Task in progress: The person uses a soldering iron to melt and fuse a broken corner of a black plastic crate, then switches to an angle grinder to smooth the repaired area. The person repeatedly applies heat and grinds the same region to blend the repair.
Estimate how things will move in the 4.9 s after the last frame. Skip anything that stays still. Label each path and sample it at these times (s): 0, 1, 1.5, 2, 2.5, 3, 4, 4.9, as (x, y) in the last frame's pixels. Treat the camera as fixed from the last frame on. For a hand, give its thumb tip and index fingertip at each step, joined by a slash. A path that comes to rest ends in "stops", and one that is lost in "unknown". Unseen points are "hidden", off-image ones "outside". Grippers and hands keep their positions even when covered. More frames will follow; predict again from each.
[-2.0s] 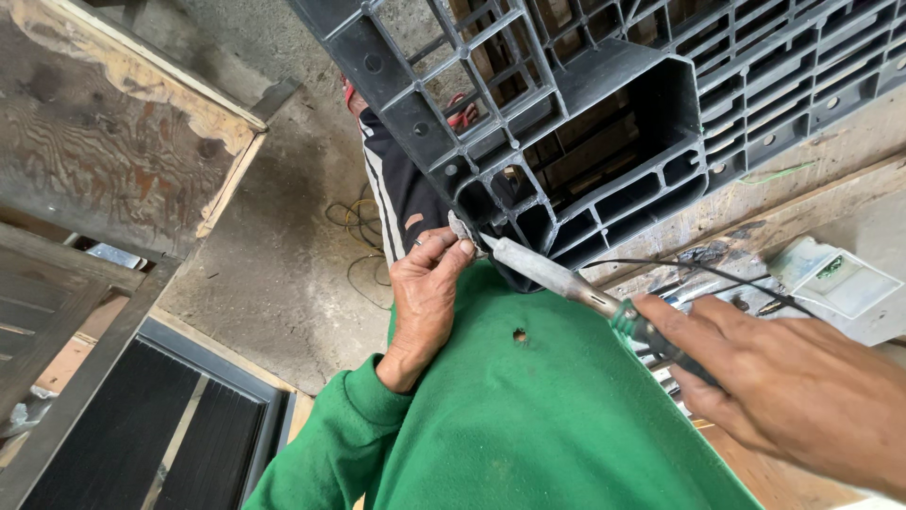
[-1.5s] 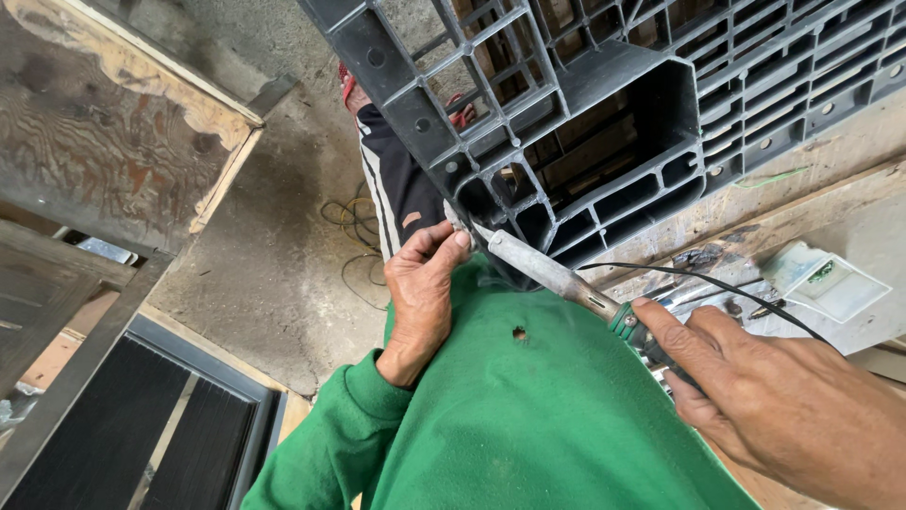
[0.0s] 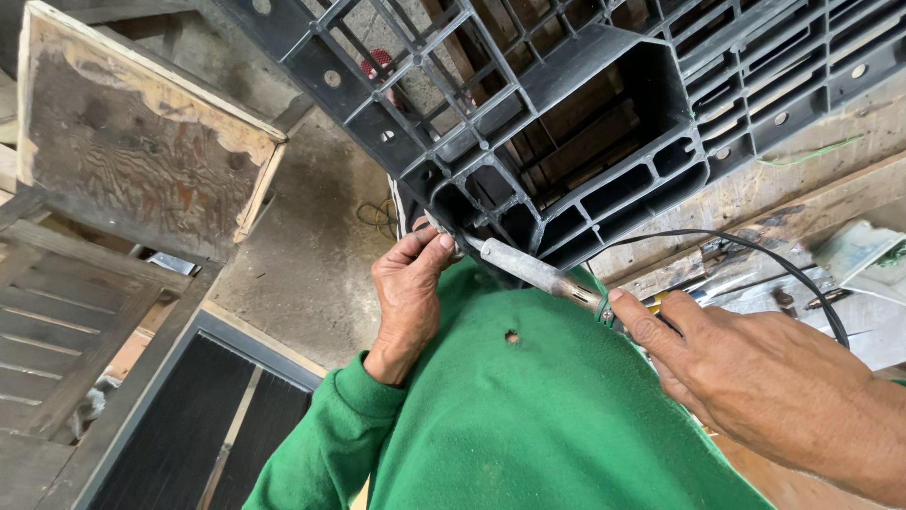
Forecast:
soldering iron with green and black handle: (592, 302) (590, 308) (593, 313) (594, 300) (593, 310) (593, 319) (642, 300) (600, 227)
right hand: (673, 385)/(628, 298) (666, 391)/(627, 303) (669, 398)/(629, 309) (704, 370)/(628, 296) (668, 402)/(630, 308) (661, 409)/(625, 317) (661, 405)/(640, 331) (685, 253)/(623, 215)

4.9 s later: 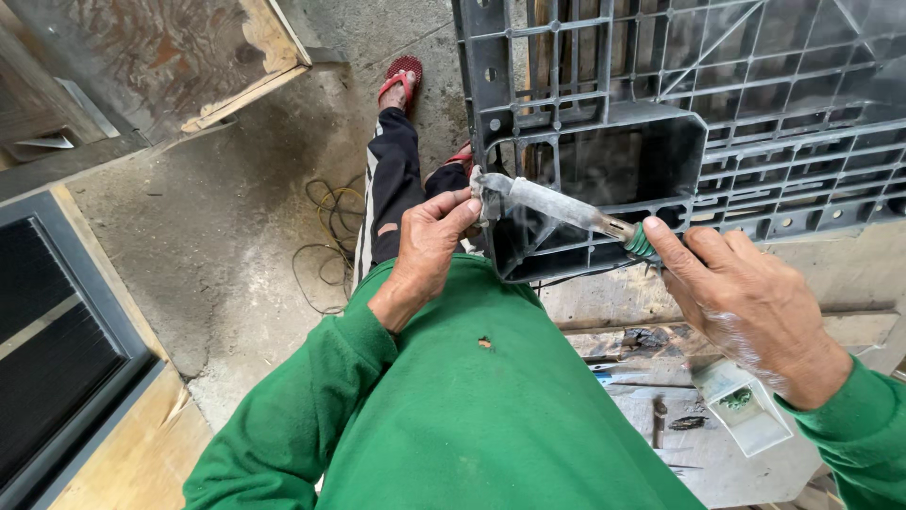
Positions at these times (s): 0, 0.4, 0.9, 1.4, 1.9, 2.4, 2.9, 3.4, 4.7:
soldering iron with green and black handle: (620, 231) (624, 235) (624, 232) (609, 275) (553, 308) (554, 301) (552, 311) (560, 337) (571, 314)
left hand: (477, 204)/(485, 192) (477, 204)/(485, 191) (477, 205)/(485, 191) (474, 205)/(480, 190) (471, 198)/(478, 182) (473, 199)/(480, 186) (470, 197)/(479, 187) (469, 212)/(473, 206) (469, 201)/(471, 196)
right hand: (675, 277)/(650, 222) (679, 279)/(651, 224) (677, 271)/(647, 221) (626, 334)/(623, 270) (567, 361)/(569, 312) (570, 351)/(570, 305) (575, 364)/(568, 324) (590, 384)/(585, 346) (597, 361)/(597, 319)

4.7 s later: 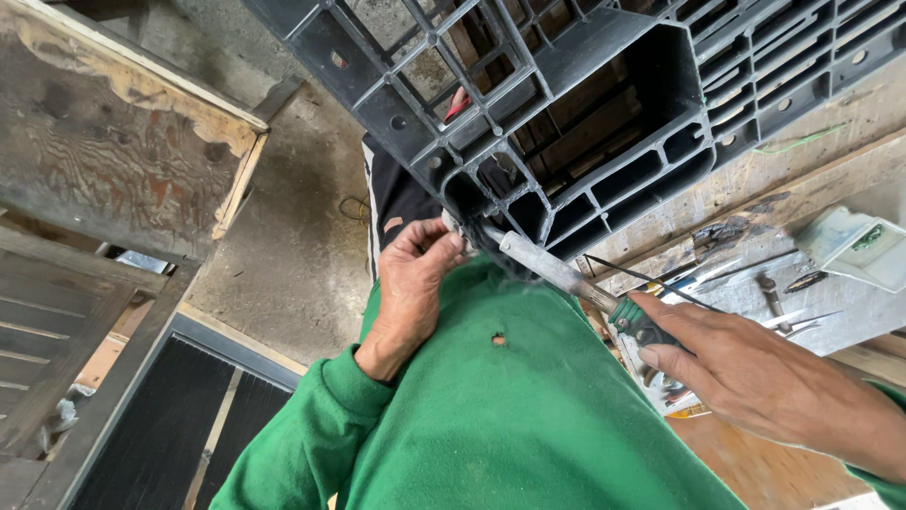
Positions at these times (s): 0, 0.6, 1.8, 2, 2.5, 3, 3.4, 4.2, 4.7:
soldering iron with green and black handle: (607, 303) (598, 309) (595, 302) (584, 300) (581, 297) (593, 306) (590, 305) (593, 327) (585, 315)
right hand: (649, 355)/(640, 290) (641, 362)/(651, 311) (620, 335)/(641, 355) (614, 327)/(631, 355) (599, 334)/(607, 337) (618, 353)/(621, 327) (627, 347)/(637, 351) (617, 381)/(627, 336) (612, 357)/(610, 313)

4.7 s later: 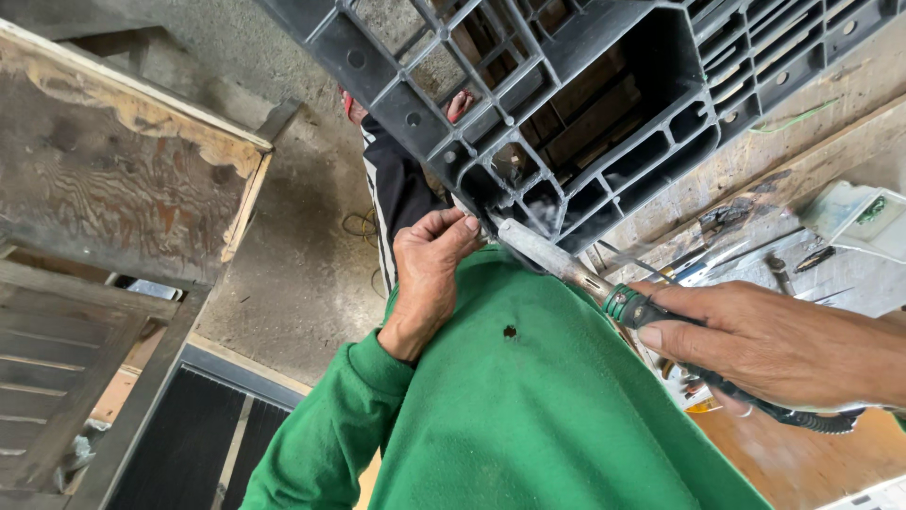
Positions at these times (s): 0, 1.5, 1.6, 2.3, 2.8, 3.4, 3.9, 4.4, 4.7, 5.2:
soldering iron with green and black handle: (612, 297) (629, 280) (630, 285) (631, 296) (635, 288) (667, 313) (652, 381) (578, 453) (572, 476) (543, 470)
small crumpled whitish rag: (463, 208) (467, 221) (468, 221) (469, 221) (472, 243) (530, 243) (536, 245) (543, 248) (552, 273) (500, 234)
left hand: (471, 221)/(473, 216) (470, 227)/(470, 219) (473, 232)/(473, 224) (475, 233)/(473, 225) (473, 249)/(472, 239) (523, 262)/(518, 236) (486, 250)/(512, 222) (538, 252)/(537, 238) (566, 264)/(555, 254) (480, 234)/(491, 224)
right hand: (645, 335)/(636, 294) (677, 325)/(656, 276) (678, 327)/(660, 274) (671, 347)/(650, 278) (692, 342)/(667, 280) (697, 394)/(682, 319) (635, 472)/(609, 392) outside/(531, 437) outside/(531, 455) outside/(506, 457)

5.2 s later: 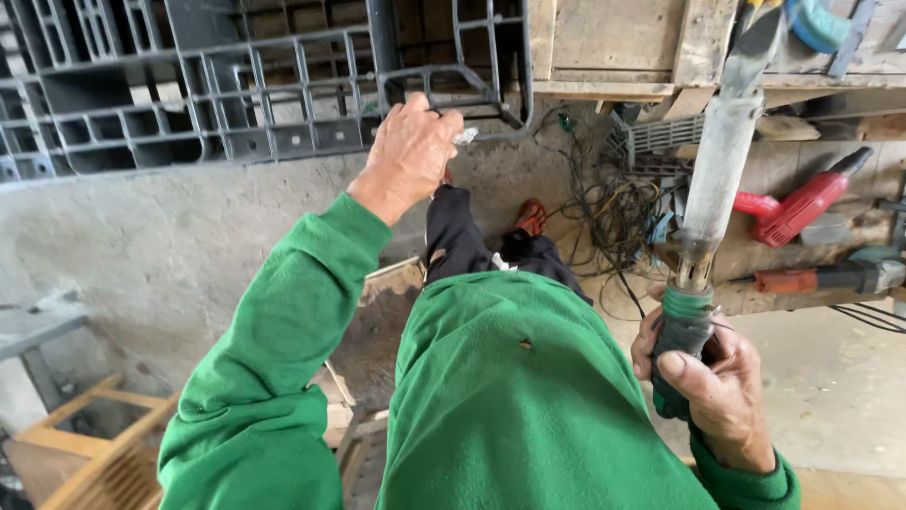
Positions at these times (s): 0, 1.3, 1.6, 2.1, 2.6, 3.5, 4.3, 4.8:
soldering iron with green and black handle: (694, 266) (520, 334) (509, 322) (456, 256) (445, 254) (397, 262) (386, 244) (368, 212)
small crumpled whitish rag: (464, 136) (332, 34) (396, 103) (412, 117) (350, 62) (369, 85) (414, 121) (426, 127)
left hand: (451, 150)/(449, 137) (305, 14)/(321, 20) (388, 107)/(391, 76) (393, 115)/(393, 108) (339, 45)/(347, 55) (372, 90)/(370, 76) (411, 128)/(417, 118) (421, 130)/(431, 124)
right hand: (667, 357)/(658, 291) (461, 352)/(505, 339) (462, 345)/(503, 325) (432, 305)/(474, 274) (421, 303)/(462, 267) (374, 314)/(412, 279) (350, 277)/(384, 255) (325, 241)/(337, 224)

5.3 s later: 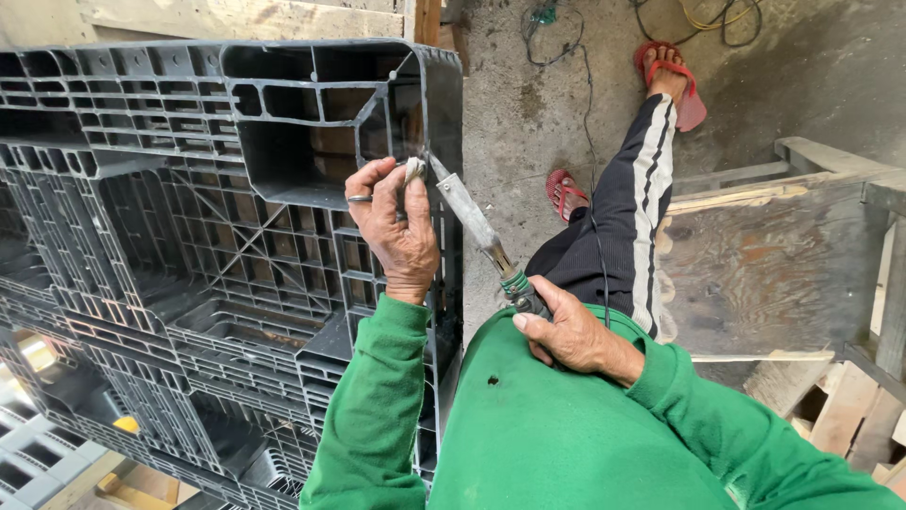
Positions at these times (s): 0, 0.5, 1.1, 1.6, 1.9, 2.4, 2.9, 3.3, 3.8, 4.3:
soldering iron with green and black handle: (504, 265) (503, 259) (503, 251) (500, 263) (497, 236) (499, 240) (501, 236) (494, 248) (494, 252) (496, 265)
left hand: (418, 181)/(415, 167) (420, 179)/(416, 166) (400, 175)/(396, 163) (399, 178)/(394, 164) stops
right hand: (517, 320)/(507, 300) (511, 310)/(506, 287) (513, 302)/(507, 276) (510, 308)/(507, 283) (498, 285)/(498, 263) (502, 289)/(500, 273) (504, 288)/(503, 271) (500, 298)/(494, 274) (496, 298)/(493, 274) (502, 314)/(495, 290)

